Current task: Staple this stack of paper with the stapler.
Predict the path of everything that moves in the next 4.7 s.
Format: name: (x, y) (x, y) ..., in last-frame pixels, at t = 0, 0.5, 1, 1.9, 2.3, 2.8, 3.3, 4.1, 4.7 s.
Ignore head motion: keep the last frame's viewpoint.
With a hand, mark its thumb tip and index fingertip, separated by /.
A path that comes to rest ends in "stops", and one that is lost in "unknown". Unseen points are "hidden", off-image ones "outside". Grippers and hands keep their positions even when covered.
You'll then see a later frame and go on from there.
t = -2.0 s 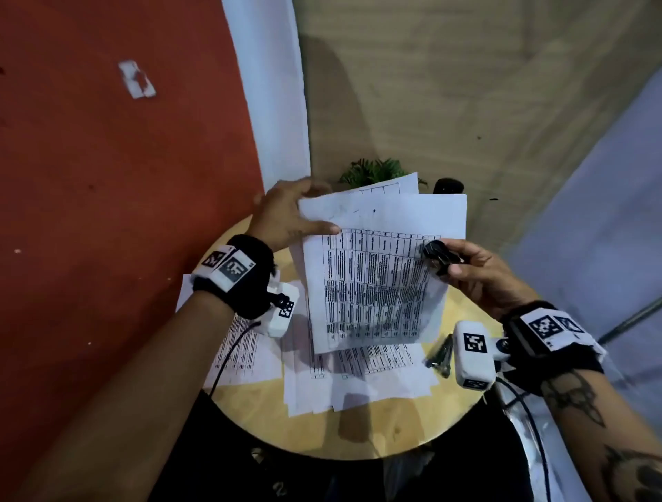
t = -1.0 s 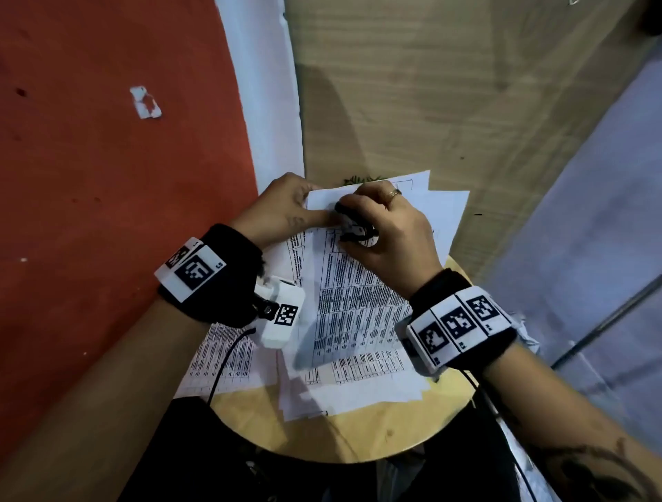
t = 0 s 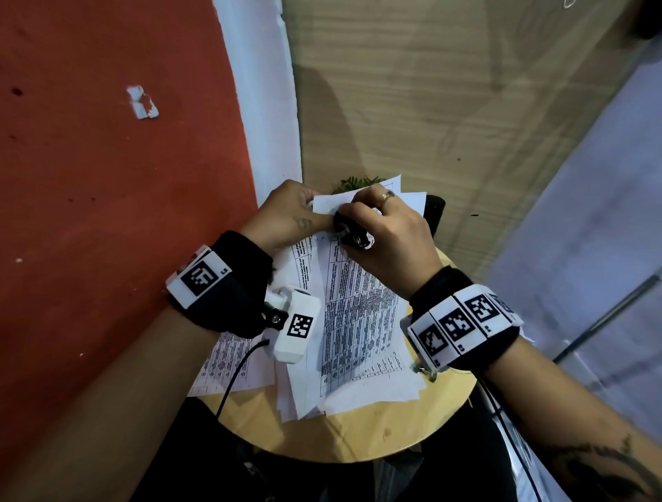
small black stapler: (354, 232) (359, 233) (360, 232) (380, 220) (368, 216) (374, 212) (374, 236) (366, 195) (374, 200)
stack of printed paper: (354, 295) (342, 288) (335, 290) (336, 293) (340, 292) (340, 289) (319, 264) (321, 275) (331, 280)
left hand: (358, 226)/(353, 221) (346, 230)/(353, 220) (347, 230)/(355, 215) (358, 218)/(345, 224) (353, 212)/(355, 219) (353, 221)/(353, 214) (323, 209)/(327, 214) (335, 220)/(316, 218) (342, 224)/(325, 230)
right hand: (349, 241)/(341, 215) (350, 235)/(349, 219) (348, 237)/(352, 221) (350, 224)/(376, 211) (345, 218)/(371, 192) (337, 216)/(366, 189) (373, 243)/(380, 217) (346, 207)/(362, 178) (349, 212)/(368, 181)

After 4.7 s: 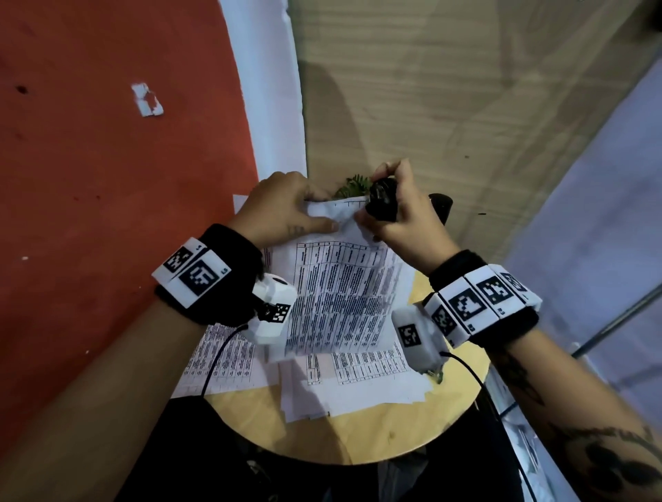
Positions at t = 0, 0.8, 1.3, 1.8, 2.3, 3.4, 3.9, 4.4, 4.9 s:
small black stapler: (382, 200) (366, 230) (357, 233) (351, 235) (351, 237) (383, 232) (363, 234) stops
stack of printed paper: (336, 282) (337, 295) (329, 306) (325, 317) (323, 317) (338, 309) (330, 318) stops
left hand: (348, 225)/(330, 231) (341, 214)/(327, 232) (351, 208)/(336, 229) (346, 209)/(336, 231) (341, 210)/(345, 229) (345, 220)/(347, 224) (349, 216)/(348, 230) (354, 218)/(355, 229) (350, 211)/(358, 229)
right hand: (356, 212)/(375, 180) (355, 249)/(354, 213) (355, 246)/(345, 219) (350, 238)/(342, 219) (351, 243)/(347, 224) (345, 245)/(373, 217) (360, 240)/(346, 217) (359, 243)/(349, 218) (362, 237)/(344, 215)

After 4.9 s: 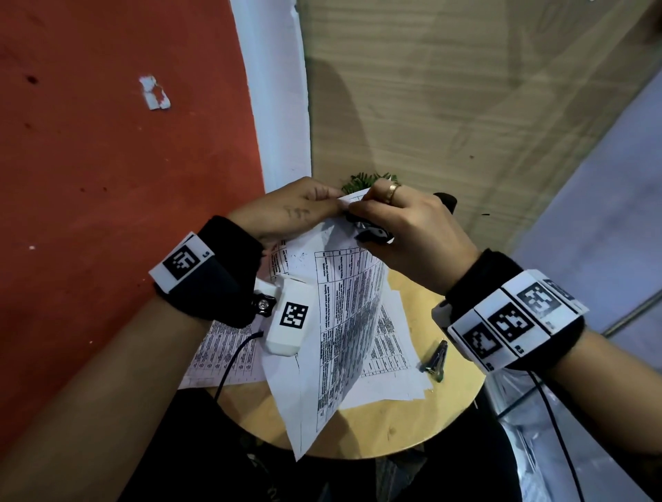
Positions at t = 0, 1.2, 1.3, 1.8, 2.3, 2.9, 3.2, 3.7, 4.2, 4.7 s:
small black stapler: (369, 230) (390, 220) (387, 223) (388, 223) (384, 227) (383, 220) (371, 232) (375, 232) (374, 235) (387, 221)
stack of printed paper: (331, 314) (347, 293) (346, 292) (339, 287) (344, 281) (338, 276) (343, 288) (340, 283) (343, 287) (359, 296)
left hand: (357, 206)/(364, 224) (360, 216)/(363, 223) (361, 211)/(362, 219) (355, 218)/(355, 225) (357, 209)/(351, 219) (358, 209)/(344, 224) (357, 210)/(353, 225) (358, 214)/(360, 216) (343, 204)/(357, 230) (341, 227)/(345, 238)
right hand: (367, 233)/(351, 210) (361, 209)/(387, 208) (360, 217)/(390, 205) (363, 215)/(379, 214) (352, 207)/(354, 223) (347, 207)/(355, 219) (350, 221)/(355, 224) (353, 218)/(362, 224) (352, 225)/(356, 214) (369, 226)/(367, 210)

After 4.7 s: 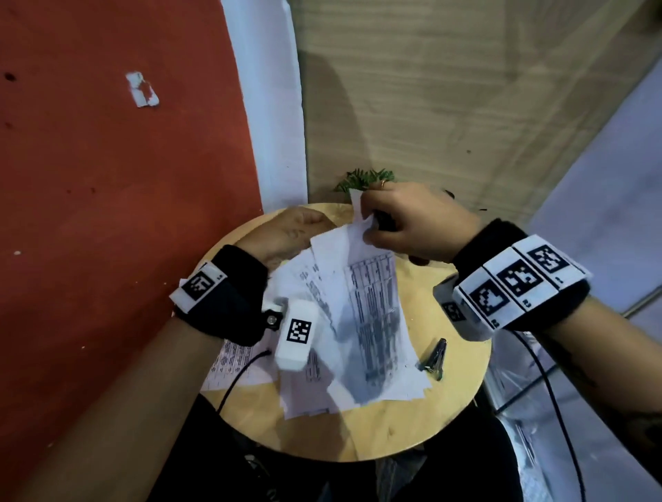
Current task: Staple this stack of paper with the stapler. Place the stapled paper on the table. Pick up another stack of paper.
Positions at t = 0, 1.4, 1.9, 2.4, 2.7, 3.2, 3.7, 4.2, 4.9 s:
small black stapler: (384, 220) (373, 349) (372, 372) stops
stack of printed paper: (357, 300) (216, 315) (232, 330) (216, 337) stops
stack of printed paper: (336, 388) (336, 388) (336, 388) (336, 388) (336, 388) (336, 388) (336, 388) (336, 388) (362, 285)
left hand: (337, 227)/(341, 239) (180, 290)/(169, 289) (238, 292)/(226, 278) (327, 322)/(308, 318) (338, 331)/(304, 309) (334, 330)/(302, 298) (334, 325)/(297, 304) (313, 303)/(302, 307) (327, 303)/(320, 296)
right hand: (366, 226)/(364, 209) (354, 353)/(370, 356) (358, 380)/(372, 375) (355, 383)/(364, 379) (356, 379)/(366, 374) stops

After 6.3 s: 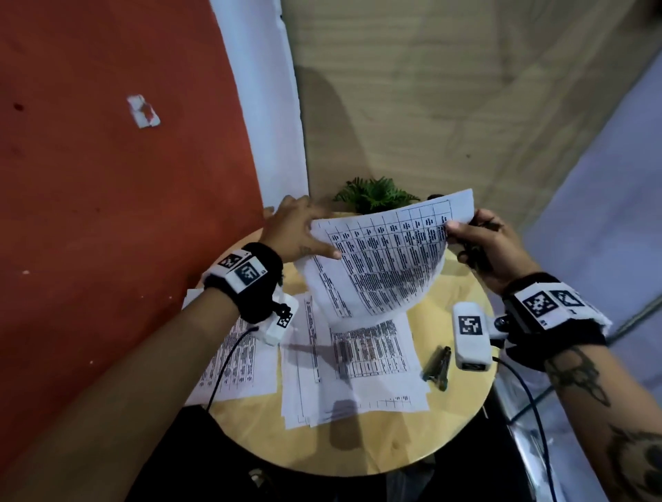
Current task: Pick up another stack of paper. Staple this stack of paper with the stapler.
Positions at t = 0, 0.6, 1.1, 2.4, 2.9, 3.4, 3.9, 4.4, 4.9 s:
small black stapler: (476, 248) (442, 252) (352, 222) (343, 243) (330, 243) (329, 244) (329, 247) (339, 244) (352, 233)
stack of printed paper: (383, 259) (335, 274) (321, 275) (331, 287) (328, 310) (325, 312) (327, 315) (323, 307) (333, 293)
left hand: (350, 257)/(341, 225) (309, 243)/(291, 241) (305, 239)/(289, 238) (309, 241)/(299, 238) (324, 244)/(306, 237) (309, 251)/(314, 238) (309, 252)/(314, 241) (319, 249)/(322, 238) (322, 234)/(329, 225)
right hand: (442, 225)/(447, 215) (415, 239)/(425, 240) (327, 226)/(327, 209) (330, 260)/(326, 225) (327, 258)/(316, 227) (328, 255)/(317, 228) (324, 256)/(324, 238) (327, 250)/(324, 229) (329, 243)/(333, 217)

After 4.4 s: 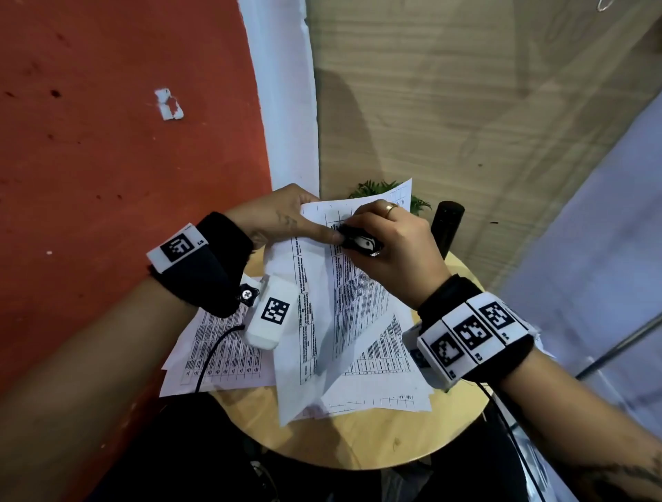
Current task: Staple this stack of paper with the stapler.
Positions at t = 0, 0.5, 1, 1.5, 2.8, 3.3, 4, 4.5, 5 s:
small black stapler: (360, 240) (374, 229) (374, 230) (390, 242) (382, 228) (373, 231) (374, 229) (375, 230) (384, 223)
stack of printed paper: (343, 298) (353, 285) (370, 264) (360, 249) (342, 275) (346, 295) (341, 299) (339, 296) (342, 282)
left hand: (341, 243)/(345, 233) (344, 229)/(352, 221) (364, 212)/(362, 200) (340, 212)/(332, 212) (360, 235)/(349, 232) (368, 226)/(344, 233) (368, 230)/(355, 229) (359, 230)/(358, 222) (351, 223)/(358, 222)
right hand: (349, 245)/(347, 224) (351, 238)/(357, 214) (358, 235)/(369, 224) (371, 245)/(381, 234) (362, 249)/(369, 217) (365, 243)/(361, 215) (364, 237)/(363, 214) (362, 230)/(365, 215) (360, 232)/(370, 207)

